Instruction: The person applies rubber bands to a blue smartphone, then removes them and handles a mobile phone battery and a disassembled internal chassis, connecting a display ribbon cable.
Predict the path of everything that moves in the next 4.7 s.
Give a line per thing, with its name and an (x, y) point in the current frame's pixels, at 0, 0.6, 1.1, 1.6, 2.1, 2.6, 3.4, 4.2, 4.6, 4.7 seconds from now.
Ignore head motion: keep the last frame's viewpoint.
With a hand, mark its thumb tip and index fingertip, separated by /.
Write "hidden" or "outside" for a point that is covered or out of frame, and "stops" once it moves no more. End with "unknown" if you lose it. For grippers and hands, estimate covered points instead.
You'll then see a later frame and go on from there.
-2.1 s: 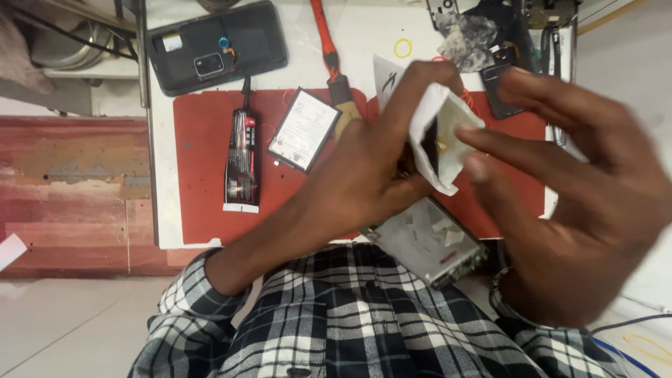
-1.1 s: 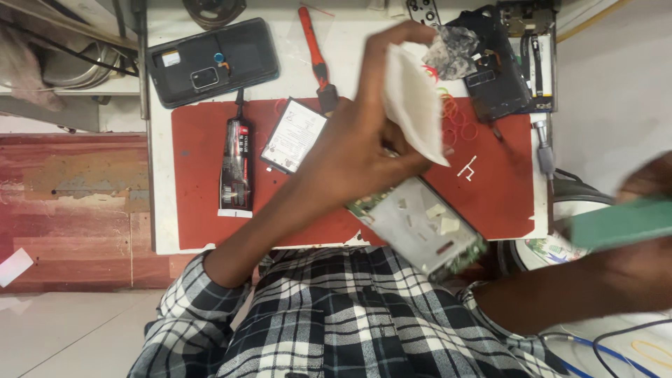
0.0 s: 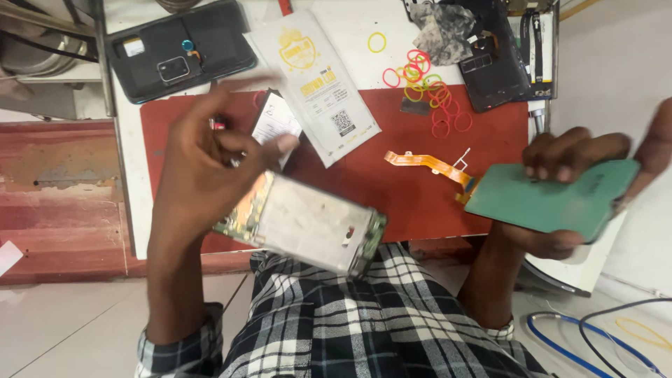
green-backed display panel with orange ribbon cable: (551, 200) (521, 192) (558, 185) (507, 164) (502, 99) (522, 139) (517, 173) (477, 148) (539, 156) (539, 137)
disassembled phone chassis: (299, 220) (340, 240) (294, 223) (300, 239) (281, 179) (249, 167) (218, 151) (256, 148) (202, 138) (178, 146)
left hand: (293, 147)/(271, 87) (338, 238)/(352, 212) (265, 236)/(271, 209) (287, 246)/(287, 140) (267, 189)/(267, 88) (222, 182)/(216, 66) (197, 175)/(168, 61) (283, 176)/(223, 64) (224, 138)/(185, 79) (224, 137)/(202, 109)
right hand: (566, 238)/(619, 147) (473, 197)/(594, 180) (589, 220)/(595, 164) (580, 153)/(517, 113) (567, 114)/(513, 76) (585, 179)/(561, 109) (570, 218)/(544, 125) (465, 221)/(478, 102) (605, 196)/(590, 112) (609, 169)/(591, 100)

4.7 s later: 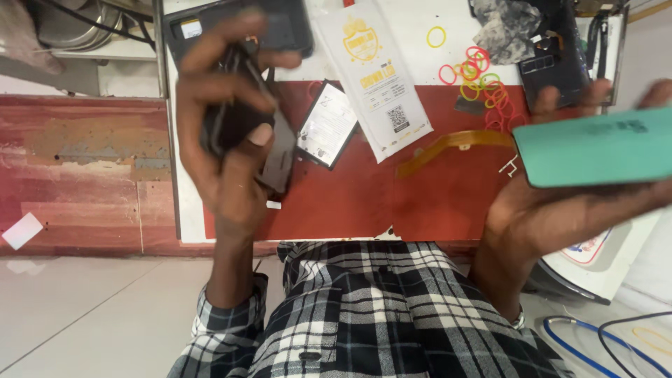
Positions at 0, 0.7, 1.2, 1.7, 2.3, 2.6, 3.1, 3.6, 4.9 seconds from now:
green-backed display panel with orange ribbon cable: (601, 149) (578, 123) (578, 125) (580, 128) (576, 131) (577, 132) (583, 140) (589, 172) (557, 188)
disassembled phone chassis: (250, 124) (361, 139) (362, 144) (369, 148) (387, 144) (388, 140) (384, 151) (311, 140) (319, 131)
left hand: (294, 119)/(279, 89) (435, 167)/(459, 162) (449, 171)/(455, 164) (465, 186)/(474, 165) (466, 193)/(472, 184) (461, 198)/(474, 190) (450, 186)/(466, 150) (196, 123)/(269, 93) (242, 97)/(301, 83)
right hand: outside/(664, 115) (615, 164)/(622, 114) (621, 162)/(628, 110) (616, 164)/(601, 112) (605, 179)/(610, 123) (621, 185)/(608, 118) (641, 191)/(626, 123) (661, 225)/(641, 135) (578, 253)/(593, 155)

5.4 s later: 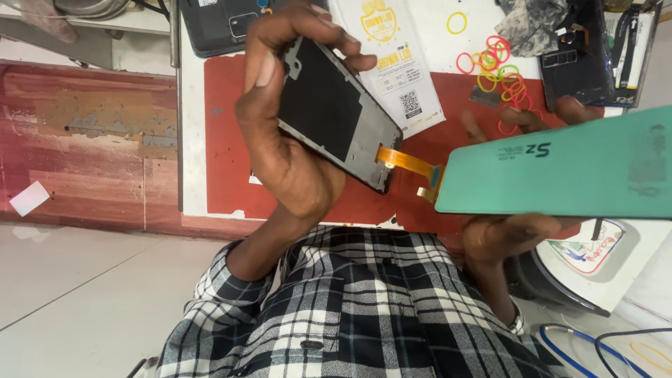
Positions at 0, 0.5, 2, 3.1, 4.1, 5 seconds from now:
green-backed display panel with orange ribbon cable: (562, 170) (533, 154) (487, 148) (492, 141) (475, 130) (484, 128)
disassembled phone chassis: (336, 113) (347, 122) (382, 98) (361, 130) hidden hidden
left hand: (260, 75)/(324, 65) (292, 80)/(348, 74) (393, 100)/(431, 91) (333, 87)/(375, 36) (426, 184)/(427, 83) (461, 171)/(447, 79)
right hand: (543, 225)/(595, 145) (491, 211)/(558, 114) (439, 219)/(485, 104) (441, 214)/(481, 98) (423, 203)/(464, 113) (433, 201)/(464, 116)

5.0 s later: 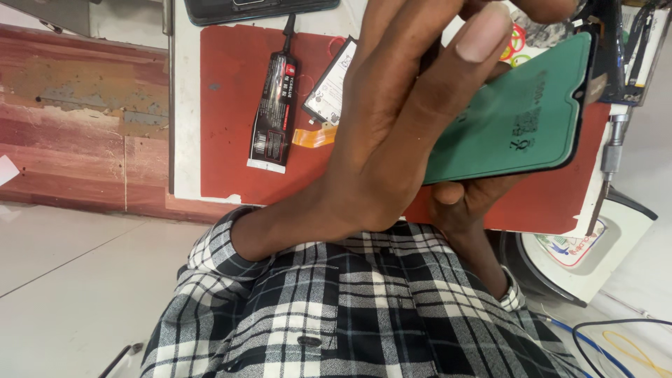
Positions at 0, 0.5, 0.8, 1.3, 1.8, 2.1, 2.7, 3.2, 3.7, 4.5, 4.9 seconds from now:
green-backed display panel with orange ribbon cable: (506, 121) (551, 136) (510, 131) (504, 125) (506, 119) (501, 111) (515, 98) (535, 95) (498, 98) (538, 89) (527, 104)
disassembled phone chassis: hidden hidden hidden hidden hidden hidden hidden hidden (388, 168) (384, 107) (370, 82)
left hand: (478, 165)/(469, 66) (455, 153)/(476, 30) (467, 154)/(489, 28) (486, 151)/(506, 34) (488, 140)/(512, 37) (486, 130)/(515, 38) (484, 101)/(519, 32) (439, 48)/(487, 14) (408, 50)/outside outside/(407, 11) (406, 7)/(414, 10)
right hand: (447, 193)/(482, 107) (507, 207)/(569, 77) (453, 208)/(508, 84) (437, 197)/(455, 125) (443, 201)/(492, 105) (439, 189)/(530, 113) (449, 189)/(574, 98) (490, 185)/(581, 52) (445, 195)/(547, 59) (504, 145)/(564, 45) (486, 150)/(561, 73)

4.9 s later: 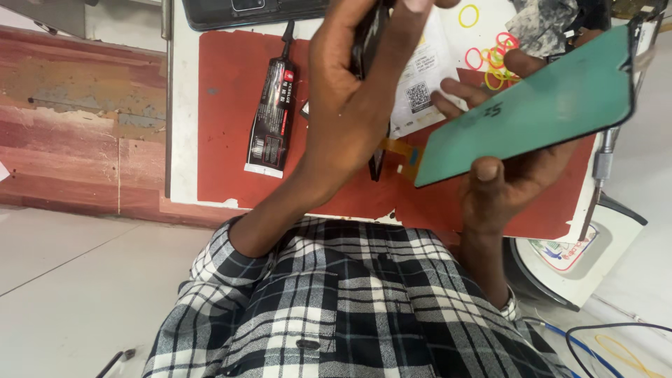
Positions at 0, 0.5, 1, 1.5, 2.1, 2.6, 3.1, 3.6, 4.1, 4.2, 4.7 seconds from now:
green-backed display panel with orange ribbon cable: (525, 113) (542, 162) (627, 180) (592, 141) (609, 142) (554, 126) (550, 141) (559, 142) (568, 144) stops
disassembled phone chassis: (374, 89) (397, 109) (311, 117) (387, 140) (412, 114) (411, 144) (394, 148) (406, 158) (412, 158) (411, 158) (408, 149)
left hand: (411, 18)/(418, 21) (466, 60)/(463, 42) (437, 118)/(440, 90) (486, 192)/(529, 160) (490, 201)/(540, 171) (462, 203)/(517, 174) (439, 209)/(508, 192) (473, 223)/(503, 195) (477, 221)/(492, 196) (472, 226)/(489, 198) (456, 198)/(486, 195)
right hand: (486, 158)/(558, 83) (536, 196)/(589, 134) outside (662, 189)/(650, 115) outside/(656, 120) (633, 149)/(574, 85) (633, 177)/(578, 100) (624, 177)/(586, 102) (624, 184)/(591, 113) (616, 185)/(595, 114) (603, 187)/(593, 120)

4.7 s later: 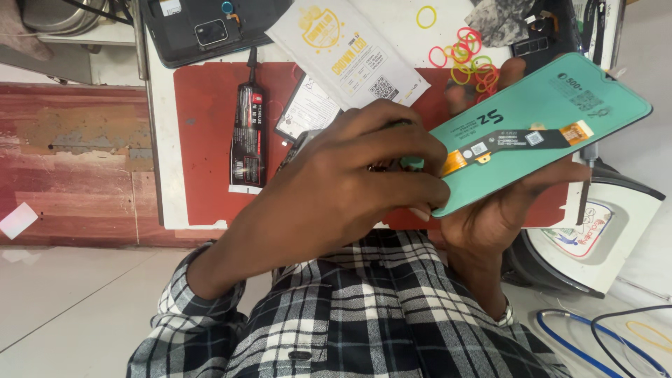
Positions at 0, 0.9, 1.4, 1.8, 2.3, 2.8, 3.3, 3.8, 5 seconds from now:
green-backed display panel with orange ribbon cable: (530, 132) (532, 128) (539, 128) (552, 171) (553, 176) (511, 162) (475, 159) (455, 160) (402, 141)
disassembled phone chassis: (357, 160) (368, 156) (302, 132) (261, 103) (233, 105) (262, 124) (297, 134) (299, 136) (311, 145)
left hand: (410, 200)/(434, 195) (421, 191)/(444, 187) (288, 61)/(294, 38) (165, 39)/(198, 30) (131, 40)/(189, 43) (185, 55)/(254, 68) (247, 71)/(304, 86) (248, 70)/(306, 84) (284, 70)/(334, 74)
right hand: (565, 170)/(552, 103) (585, 165)/(577, 98) (571, 186)/(579, 94) (542, 210)/(597, 126) (528, 224)/(609, 122) (466, 213)/(555, 107) (462, 202)/(495, 95) (413, 215)/(462, 89) (363, 220)/(458, 87)

